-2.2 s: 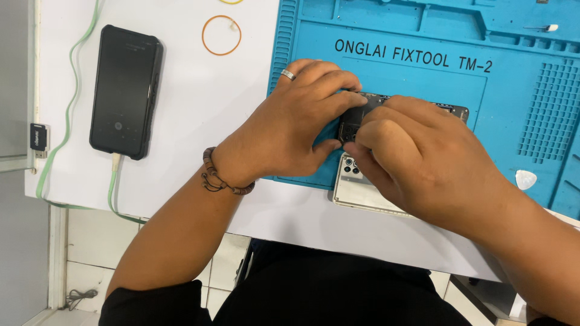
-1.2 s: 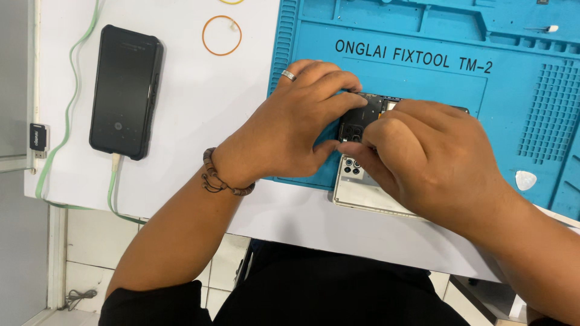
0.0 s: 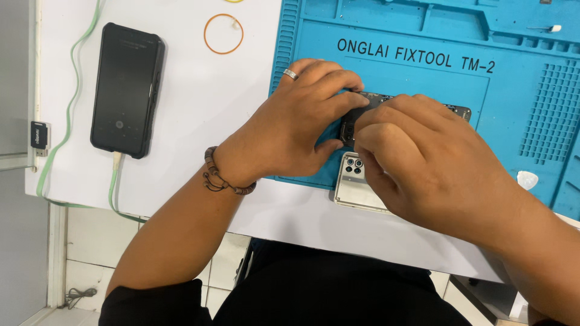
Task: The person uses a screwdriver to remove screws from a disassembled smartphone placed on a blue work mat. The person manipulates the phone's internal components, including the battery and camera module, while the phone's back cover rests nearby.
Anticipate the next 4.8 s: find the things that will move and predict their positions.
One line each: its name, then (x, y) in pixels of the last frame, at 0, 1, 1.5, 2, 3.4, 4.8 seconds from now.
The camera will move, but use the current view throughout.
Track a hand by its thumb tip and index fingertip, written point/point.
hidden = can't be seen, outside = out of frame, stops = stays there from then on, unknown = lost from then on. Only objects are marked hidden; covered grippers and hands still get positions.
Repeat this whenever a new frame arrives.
right hand: (369, 137)/(374, 149) (342, 152)/(379, 154) (341, 150)/(377, 142) (344, 151)/(371, 130) (355, 140)/(373, 137) (357, 115)/(388, 123)

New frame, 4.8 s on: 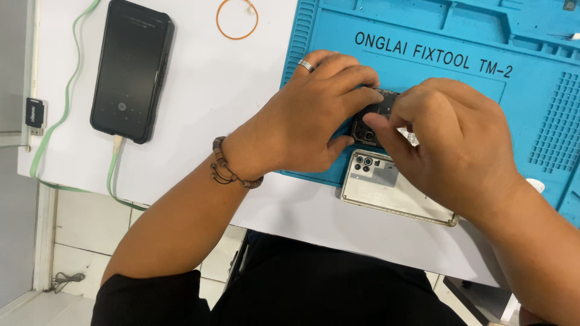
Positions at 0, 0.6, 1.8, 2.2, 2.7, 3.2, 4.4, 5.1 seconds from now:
gray precision screwdriver: hidden hidden (404, 116) (408, 115) (396, 115) (384, 114) (380, 109) (378, 112)
left hand: (347, 140)/(374, 104) (348, 139)/(376, 105) (362, 123)/(370, 100) (354, 125)/(367, 101) (367, 120)/(369, 98) (364, 121)/(371, 104) (379, 120)/(372, 101) (374, 116)/(367, 99)
right hand: (374, 113)/(406, 123) (373, 114)/(406, 121) (387, 125)/(405, 114) (374, 112)/(413, 108) (365, 115)/(408, 115) (394, 117)/(399, 111) (362, 116)/(405, 106) (359, 111)/(391, 116)

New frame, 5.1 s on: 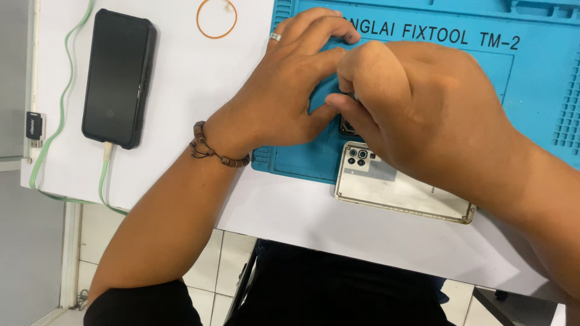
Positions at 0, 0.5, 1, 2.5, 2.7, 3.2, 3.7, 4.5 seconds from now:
gray precision screwdriver: (362, 89) (361, 91) (374, 86) outside (573, 104) (564, 107) (569, 100) (576, 111)
left hand: (356, 94)/(350, 79) (347, 100)/(352, 82) (348, 106)/(356, 78) (452, 190)/(471, 116) (452, 189)/(472, 116) (446, 190)/(473, 115) (448, 190)/(473, 115) (436, 191)/(473, 116)
right hand: (340, 90)/(373, 90) (343, 91)/(371, 78) (352, 106)/(371, 63) (546, 84)/outside (506, 101)/(579, 77) (540, 112)/(572, 98) (531, 109)/(568, 88) (535, 103)/outside

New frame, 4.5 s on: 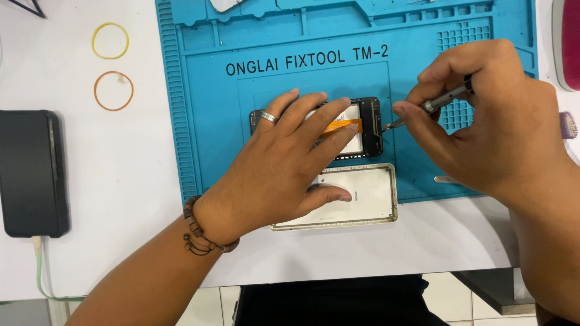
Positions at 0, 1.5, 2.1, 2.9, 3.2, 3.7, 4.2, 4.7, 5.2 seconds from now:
gray precision screwdriver: (435, 104) (422, 126) (423, 117) (421, 116) (436, 113) (429, 122) (416, 146) (425, 133) (418, 144)
right hand: (405, 102)/(438, 74) (415, 131)/(423, 112) (402, 125)/(408, 120) (398, 127)/(410, 120) (402, 117)/(429, 104) (405, 131)/(428, 103) (389, 147)/(423, 137) (387, 147)/(441, 112) (411, 158)/(418, 129)

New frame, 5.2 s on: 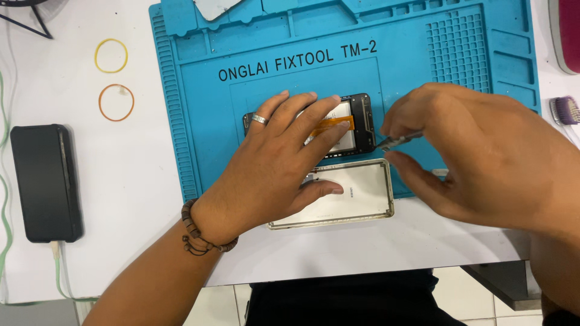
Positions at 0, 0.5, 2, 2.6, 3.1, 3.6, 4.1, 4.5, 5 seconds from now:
gray precision screwdriver: (404, 139) (395, 145) hidden (397, 140) (417, 136) (407, 132) (389, 142) (373, 151) (423, 111)
right hand: (399, 153)/(402, 124) (412, 142)/(408, 140) (370, 149)/(408, 141) (386, 143)/(394, 119) (386, 133)/(416, 134) (386, 136)/(409, 112) (367, 148)/(392, 145) (388, 150)/(390, 146) (389, 117)/(415, 121)

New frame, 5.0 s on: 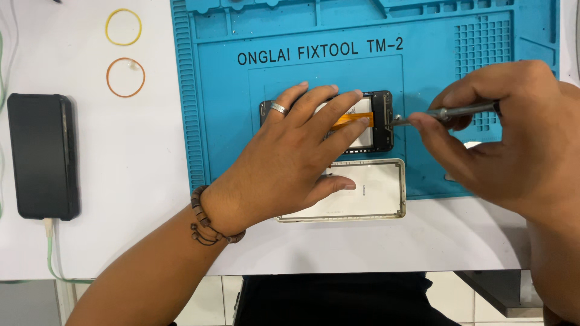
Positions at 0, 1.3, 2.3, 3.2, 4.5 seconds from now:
gray precision screwdriver: (449, 112) (422, 124) (455, 70) (446, 70) (424, 68)
right hand: (413, 116)/(439, 122) (424, 132)/(405, 126) (423, 64)/(472, 39) (416, 63)/(462, 48) (389, 75)/(433, 44)

